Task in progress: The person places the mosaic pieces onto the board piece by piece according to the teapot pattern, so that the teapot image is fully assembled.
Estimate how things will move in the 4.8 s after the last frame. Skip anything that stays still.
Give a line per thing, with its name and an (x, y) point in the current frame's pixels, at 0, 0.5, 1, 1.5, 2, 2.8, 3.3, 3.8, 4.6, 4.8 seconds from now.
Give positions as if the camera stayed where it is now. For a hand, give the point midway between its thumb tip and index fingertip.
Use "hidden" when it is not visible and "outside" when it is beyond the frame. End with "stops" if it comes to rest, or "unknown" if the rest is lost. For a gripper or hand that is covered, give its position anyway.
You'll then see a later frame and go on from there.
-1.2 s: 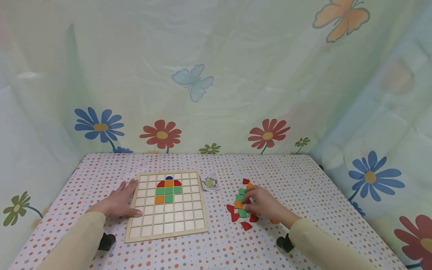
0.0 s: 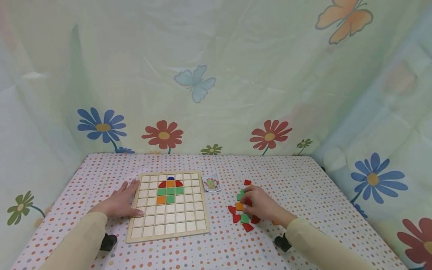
orange square tile: (240, 206) (238, 203) (216, 199) (196, 197) (182, 198) stops
right hand: (252, 209) (251, 206) (228, 202) (207, 199) (195, 199) (192, 200) (192, 199) (193, 197) (233, 192) (244, 194)

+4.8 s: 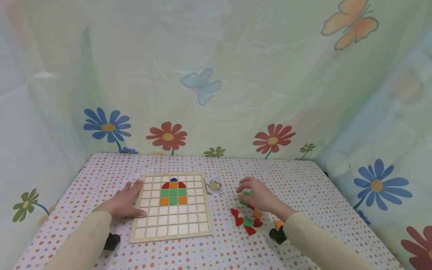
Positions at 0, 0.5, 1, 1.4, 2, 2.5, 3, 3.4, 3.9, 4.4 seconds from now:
green square tile: (248, 222) (248, 222) (248, 222) (247, 222) (247, 222) (248, 221) (248, 220) (239, 216) (210, 212) (192, 207)
right hand: (247, 197) (260, 204) (259, 217) (260, 224) (258, 226) (259, 225) (259, 224) (251, 219) (222, 214) (204, 210)

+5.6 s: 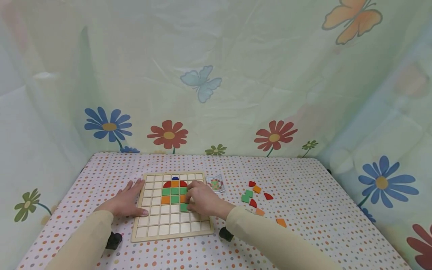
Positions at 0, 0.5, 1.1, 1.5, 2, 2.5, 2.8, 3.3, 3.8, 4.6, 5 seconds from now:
green square tile: (246, 198) (246, 198) (246, 198) (246, 198) (246, 198) (246, 198) (246, 198) (244, 198) (231, 196) (195, 202) (179, 205)
right hand: (196, 207) (196, 207) (213, 200) (244, 192) (260, 195) (259, 202) (258, 203) (255, 201) (241, 199) (207, 204) (191, 207)

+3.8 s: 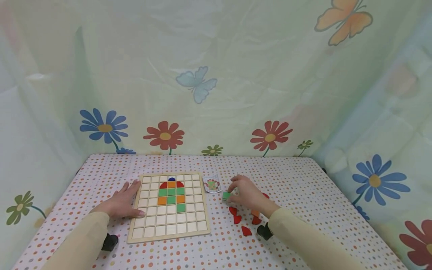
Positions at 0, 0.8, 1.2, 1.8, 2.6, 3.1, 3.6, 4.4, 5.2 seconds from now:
green square tile: (227, 196) (192, 202) (176, 206) (164, 209) stops
right hand: (238, 199) (204, 204) (187, 207) (175, 210) (173, 212) (174, 210) (196, 199) (242, 185) (254, 192)

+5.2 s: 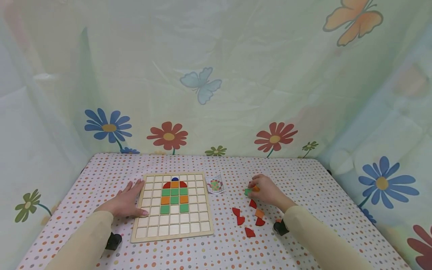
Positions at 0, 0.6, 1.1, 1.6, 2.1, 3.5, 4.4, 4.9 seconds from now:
green square tile: (248, 192) (248, 193) (241, 188) (217, 191) (194, 203) (175, 219) stops
right hand: (258, 193) (259, 194) (252, 191) (228, 194) (204, 206) (185, 221) (191, 214) (217, 203)

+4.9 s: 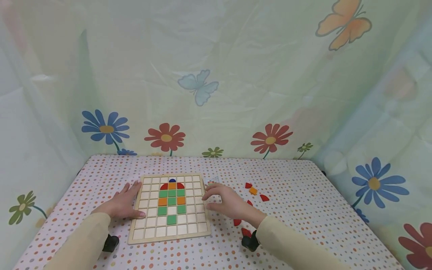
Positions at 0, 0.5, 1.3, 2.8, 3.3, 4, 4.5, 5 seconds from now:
orange square tile: (277, 224) (277, 224) (276, 223) (239, 213) (211, 213) (188, 218) (182, 218) (182, 218)
right hand: (215, 203) (252, 201) (284, 222) (249, 216) (221, 215) (198, 220) (193, 220) (192, 221)

